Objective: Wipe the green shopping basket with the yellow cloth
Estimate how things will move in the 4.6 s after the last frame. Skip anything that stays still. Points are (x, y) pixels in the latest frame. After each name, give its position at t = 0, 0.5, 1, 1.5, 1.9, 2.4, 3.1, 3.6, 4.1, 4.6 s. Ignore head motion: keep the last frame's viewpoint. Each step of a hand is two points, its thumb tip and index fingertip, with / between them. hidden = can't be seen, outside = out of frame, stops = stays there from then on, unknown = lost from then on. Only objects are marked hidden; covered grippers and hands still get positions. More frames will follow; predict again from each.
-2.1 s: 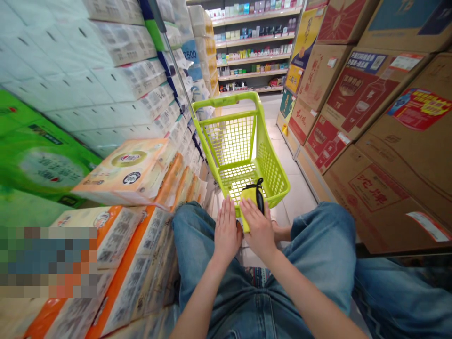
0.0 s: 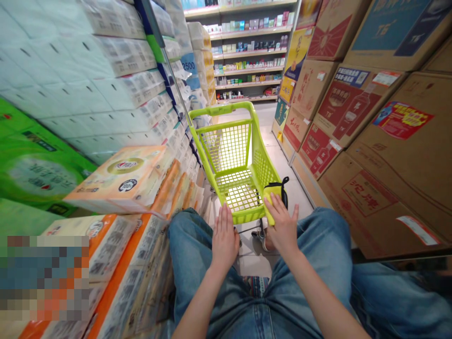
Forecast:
yellow cloth with black trim: (274, 201) (264, 205) (239, 211) (281, 199) (241, 213) (280, 202) (290, 201) (245, 217) (261, 207) (280, 200)
right hand: (274, 220)/(263, 199) (272, 225)/(258, 203) (237, 233)/(227, 209) (284, 218)/(273, 197) (243, 238)/(227, 213) (281, 226)/(270, 200) (292, 222)/(284, 197) (254, 240)/(236, 216) (259, 231)/(249, 204) (286, 218)/(272, 200)

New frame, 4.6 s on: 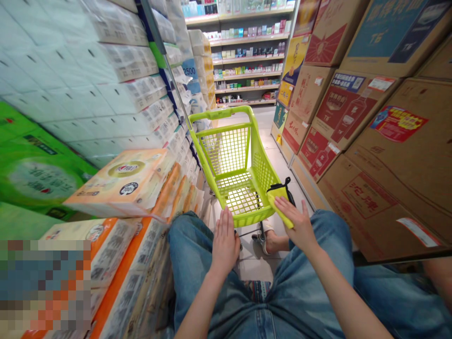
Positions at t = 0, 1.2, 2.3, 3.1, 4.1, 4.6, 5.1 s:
yellow cloth with black trim: (281, 202) (241, 214) (275, 204) (276, 203) (278, 202) (264, 207) (245, 211)
right hand: (287, 220)/(273, 202) (242, 237)/(228, 215) (282, 225)/(267, 206) (282, 223)/(267, 203) (276, 222)/(265, 199) (274, 229)/(255, 210) (244, 234)/(232, 212)

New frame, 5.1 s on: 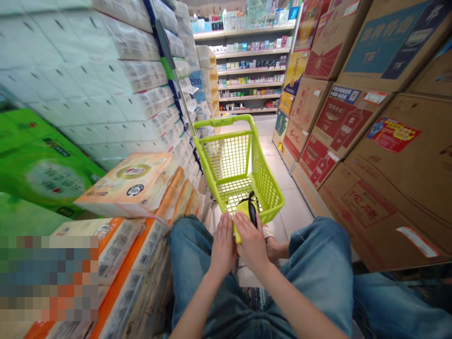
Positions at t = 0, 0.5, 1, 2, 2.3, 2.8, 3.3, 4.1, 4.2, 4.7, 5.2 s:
green shopping basket cart: (236, 175) (237, 176) (237, 175) (236, 176) (236, 177) (239, 177) (248, 169) (265, 166) (266, 167) (276, 178) (280, 177)
yellow cloth with black trim: (245, 215) (285, 205) (244, 217) (281, 207) (283, 206) (285, 204) (271, 199) (227, 195) (227, 197) (272, 191) (272, 191)
left hand: (232, 239)/(231, 217) (233, 237)/(231, 216) (232, 238)/(231, 217) (233, 237)/(231, 216) (232, 238)/(231, 216) (242, 231)/(234, 213) (234, 204)/(222, 188) (215, 188)/(206, 175) (214, 190)/(206, 176) (215, 196)/(207, 182) (224, 222)/(226, 205)
right hand: (243, 237)/(232, 215) (291, 223)/(277, 204) (249, 241)/(232, 221) (285, 226)/(272, 207) (285, 224)/(274, 205) (288, 222)/(276, 207) (271, 217)/(262, 202) (224, 212)/(216, 198) (226, 215)/(216, 201) (273, 207)/(261, 193) (276, 208)/(263, 194)

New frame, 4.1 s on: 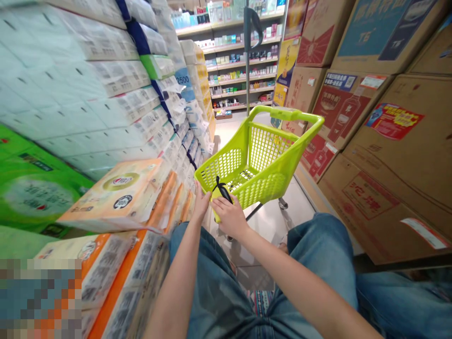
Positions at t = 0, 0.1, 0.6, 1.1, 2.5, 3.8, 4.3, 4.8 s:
green shopping basket cart: (259, 165) (260, 167) (271, 177) (274, 177) (275, 176) (277, 175) stops
yellow cloth with black trim: (220, 200) (220, 202) (267, 192) (267, 193) (225, 211) (277, 189) (230, 210) (260, 198)
left hand: (208, 192)/(198, 179) (208, 194)/(198, 180) (209, 201)/(199, 187) (219, 229)/(219, 212) (220, 231)/(216, 211) (224, 230)/(219, 210) (222, 230)/(218, 210) (228, 229)/(219, 210)
right hand: (218, 219)/(209, 204) (220, 222)/(209, 208) (269, 210)/(255, 196) (272, 211)/(257, 196) (225, 233)/(212, 214) (282, 203)/(269, 187) (237, 230)/(220, 212) (260, 218)/(249, 197)

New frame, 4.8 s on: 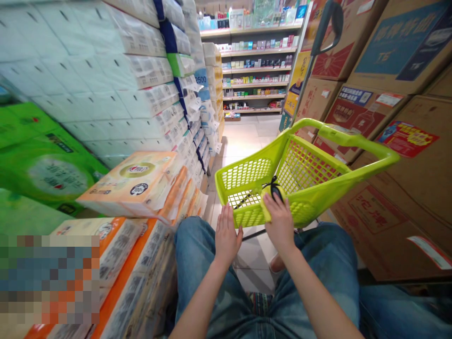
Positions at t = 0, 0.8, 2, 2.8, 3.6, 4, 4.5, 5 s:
green shopping basket cart: (293, 179) (297, 180) (332, 182) stops
yellow cloth with black trim: (272, 199) (308, 191) (349, 198) (317, 203) (329, 202) (300, 207) (331, 201) (287, 211)
left hand: (237, 226)/(231, 206) (242, 227)/(239, 207) (272, 232)/(274, 210) (273, 232)/(276, 210) (270, 234)/(275, 211) stops
right hand: (270, 218)/(261, 196) (309, 208)/(298, 189) (349, 216)/(339, 195) (323, 222)/(309, 201) (330, 215)/(319, 199) (297, 226)/(286, 206) (326, 213)/(318, 198) (283, 229)/(273, 210)

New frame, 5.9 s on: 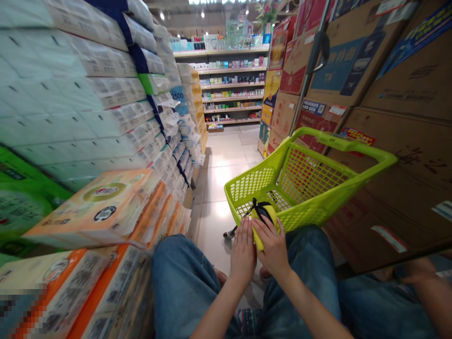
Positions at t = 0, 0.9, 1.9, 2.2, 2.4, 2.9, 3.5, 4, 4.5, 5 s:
yellow cloth with black trim: (263, 219) (266, 219) (280, 213) (305, 203) (270, 217) (309, 201) (286, 210) (267, 219) (307, 201) (273, 218)
left hand: (248, 243)/(251, 220) (251, 246)/(253, 221) (258, 243)/(254, 221) (261, 243)/(254, 221) (260, 244)/(254, 221) (262, 244)/(254, 222) (261, 244)/(255, 221) (261, 244)/(254, 221) stops
right hand: (259, 241)/(249, 222) (263, 241)/(251, 223) (283, 230)/(272, 213) (299, 216)/(293, 202) (269, 237)/(258, 219) (306, 213)/(300, 198) (289, 225)/(278, 210) (269, 241)/(256, 220) (306, 214)/(299, 199) (279, 238)/(264, 220)

